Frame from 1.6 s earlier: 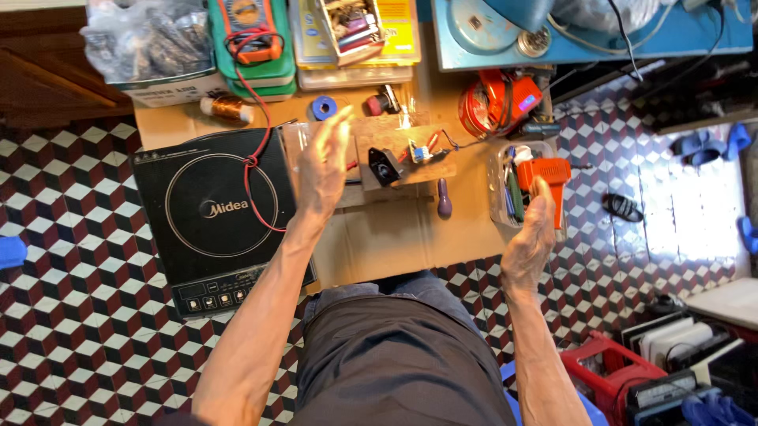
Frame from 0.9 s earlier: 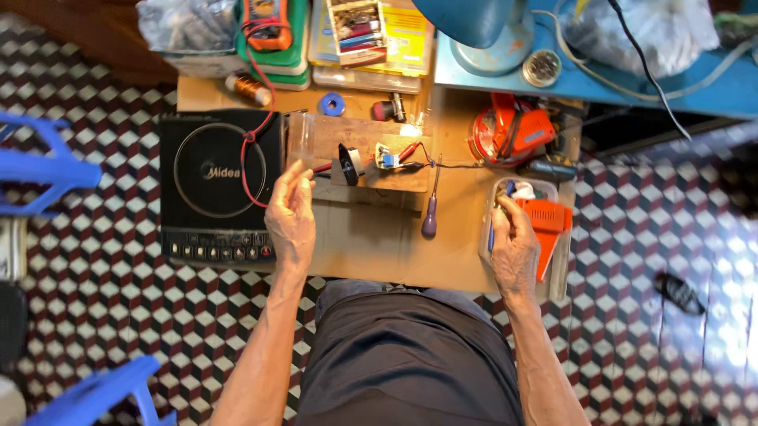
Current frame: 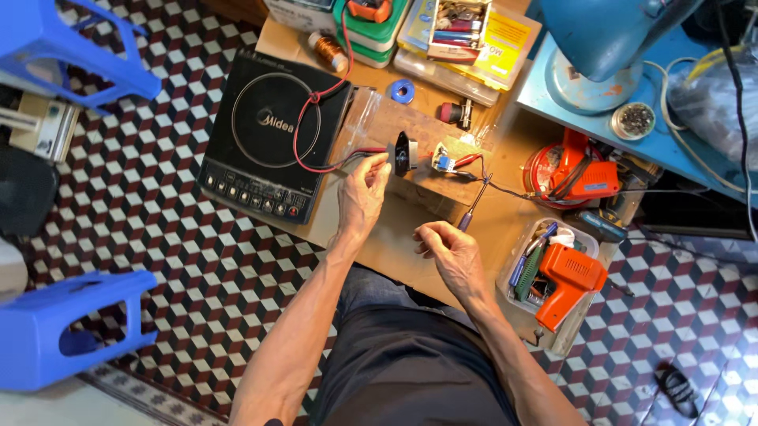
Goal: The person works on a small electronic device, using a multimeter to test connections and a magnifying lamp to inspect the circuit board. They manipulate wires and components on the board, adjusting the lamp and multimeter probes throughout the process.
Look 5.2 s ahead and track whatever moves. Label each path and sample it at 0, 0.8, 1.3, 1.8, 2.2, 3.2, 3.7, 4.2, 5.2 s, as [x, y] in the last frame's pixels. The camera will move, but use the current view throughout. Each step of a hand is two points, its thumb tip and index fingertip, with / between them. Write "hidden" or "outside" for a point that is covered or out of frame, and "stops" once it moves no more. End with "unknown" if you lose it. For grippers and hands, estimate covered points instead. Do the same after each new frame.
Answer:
black plastic socket housing: [405, 154] [390, 147] [388, 149] [388, 150] [387, 151] [388, 150] [387, 149] [387, 149] [393, 150]
right hand: [425, 230]/[417, 232] [403, 202]/[400, 202] [396, 176]/[404, 178] stops

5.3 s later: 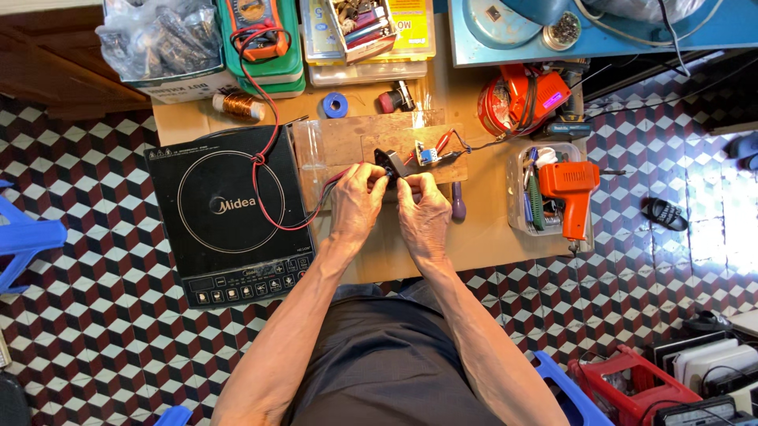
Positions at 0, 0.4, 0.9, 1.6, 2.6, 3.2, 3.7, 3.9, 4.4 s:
black plastic socket housing: [391, 166] [394, 166] [395, 162] [393, 158] [387, 167] [386, 152] [388, 151] [386, 149] [395, 145]
small green circuit board: [426, 155] [426, 155] [426, 155] [426, 155] [423, 158] [432, 146] [447, 153] [444, 160] [429, 165]
cable with red and black alligator clips: [450, 149] [450, 149] [450, 149] [445, 145] [455, 150] [467, 138] [481, 138] [477, 144] [459, 147]
left hand: [385, 178]/[379, 174] [388, 178]/[384, 173] [392, 183]/[385, 169] [409, 156]/[385, 161] [380, 145]/[373, 164] [376, 136]/[369, 149] [375, 137]/[371, 152] [377, 138]/[370, 150] [393, 131]/[385, 140]
right hand: [400, 180]/[405, 184] [454, 197]/[454, 196] [485, 156]/[485, 127] [470, 146]/[453, 138] [476, 153]/[469, 150] [485, 143]/[482, 136] [495, 139]/[491, 126] [492, 139]/[487, 130] [476, 136]/[467, 138]

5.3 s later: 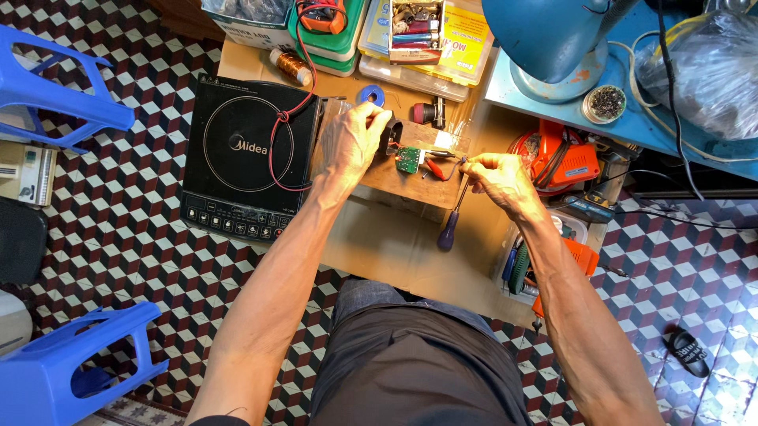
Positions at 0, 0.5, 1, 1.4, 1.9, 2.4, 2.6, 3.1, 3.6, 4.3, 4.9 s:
left hand: [387, 114]/[383, 118] [387, 111]/[383, 112] [379, 118]/[375, 127] [360, 163]/[360, 169] [417, 191]/[420, 186] [419, 191]/[420, 184] [417, 190]/[418, 183] [417, 191]/[417, 182] [417, 192]/[416, 183] [416, 193]/[415, 183] [410, 192]/[410, 182]
right hand: [466, 166]/[462, 172] [465, 166]/[469, 168] [464, 168]/[468, 173] [466, 173]/[469, 180] [466, 177]/[468, 186] [464, 178]/[466, 185] [463, 179]/[467, 185] [436, 194]/[476, 162] [438, 189]/[468, 167] stops

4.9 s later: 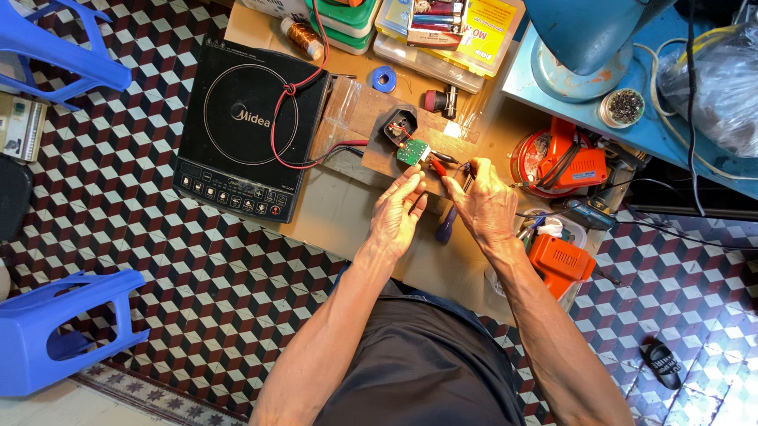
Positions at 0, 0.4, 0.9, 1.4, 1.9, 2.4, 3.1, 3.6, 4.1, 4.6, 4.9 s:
black plastic socket housing: [399, 125] [400, 123] [404, 119] [402, 119] [374, 114] stops
small green circuit board: [412, 151] [411, 150] [407, 148] [403, 148] [378, 145] stops
cable with red and black alligator clips: [443, 162] [443, 162] [437, 165] [433, 167] [408, 162] stops
orange digital multimeter: outside outside outside outside outside outside outside outside outside [77, 216] [219, 195]
red multimeter probe: [353, 142] [353, 142] [353, 142] [353, 142] [353, 142] [353, 142] [353, 142] [340, 166] [326, 192] [362, 374] [454, 362]
black multimeter probe: [353, 150] [353, 150] [353, 150] [353, 150] [353, 150] [353, 150] [353, 150] [342, 176] [330, 203] hidden hidden
left hand: [414, 179]/[415, 169] [409, 179]/[411, 168] [399, 176]/[401, 166] [395, 176]/[397, 166] [385, 180]/[392, 174] [321, 120]/[317, 108] [375, 4]/outside outside outside [129, 214]/[161, 189] [265, 206]/[255, 180]
right hand: [445, 179]/[474, 164] [444, 180]/[472, 165] [438, 185]/[468, 170] [439, 190]/[468, 166] [454, 191]/[490, 164] [409, 203]/[440, 145] [404, 203]/[437, 170] [232, 122]/[263, 39] [202, 247]/[221, 231] [432, 417]/[413, 396] outside

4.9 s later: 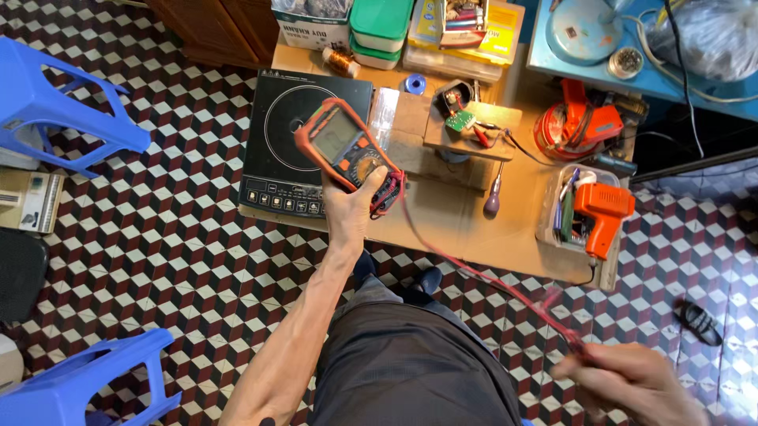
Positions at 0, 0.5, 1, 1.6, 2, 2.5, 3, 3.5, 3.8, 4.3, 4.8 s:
orange digital multimeter: [351, 157] [375, 176] [422, 221] [422, 232] [421, 212] [421, 223] [462, 221] [470, 212] [469, 215] [470, 216] [433, 228]
left hand: [379, 170]/[360, 155] [398, 195]/[390, 179] [423, 249]/[427, 222] [423, 260]/[426, 231] [424, 247]/[407, 215] [421, 246]/[419, 219] [459, 240]/[438, 202] [472, 227]/[472, 213] [470, 232]/[477, 220] [472, 234]/[479, 223] [447, 234]/[435, 225]
right hand: [572, 358]/[558, 364] [534, 289]/[543, 274] [443, 239]/[445, 224] [429, 251]/[438, 247] [432, 235]/[430, 248] [479, 237]/[472, 255] [489, 200]/[463, 206] [495, 187]/[468, 198] [487, 189]/[464, 204] [487, 188]/[465, 200] [447, 200]/[436, 218]

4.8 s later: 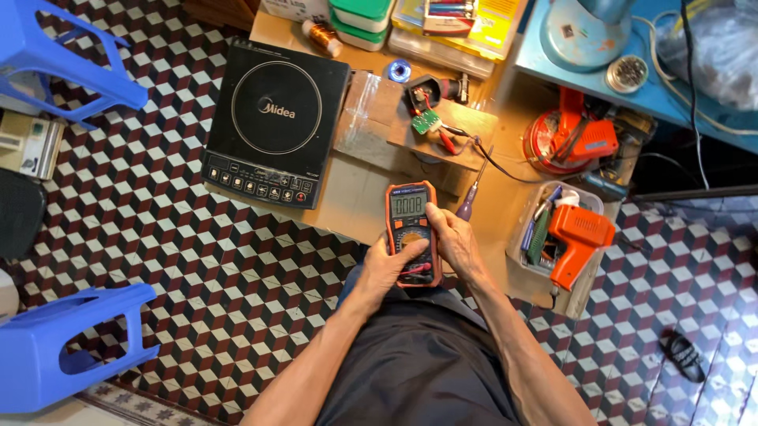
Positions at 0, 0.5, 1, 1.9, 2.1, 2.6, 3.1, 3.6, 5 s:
orange digital multimeter: [413, 234] [371, 206] [358, 207] stops
red multimeter probe: hidden hidden [467, 236] [453, 207] [468, 202] [451, 195] [439, 202] [456, 217] [454, 206]
black multimeter probe: hidden [490, 266] [480, 249] [461, 216] [483, 203] [476, 199] [509, 174] [517, 192] [512, 190]
left hand: [423, 245]/[417, 231] [373, 212]/[364, 206] [437, 234]/[451, 265] [481, 302]/[459, 316] [456, 273]/[445, 285] [452, 198]/[459, 197] [443, 201]/[440, 192] [451, 201]/[449, 191] [453, 199]/[454, 193]
right hand: [433, 206]/[422, 222] [503, 272]/[512, 271] [419, 321]/[449, 322] [476, 214]/[447, 217] [479, 209]/[463, 210] [469, 206]/[455, 206] [514, 187]/[515, 168] [537, 203]/[515, 181] [501, 198]/[506, 177]

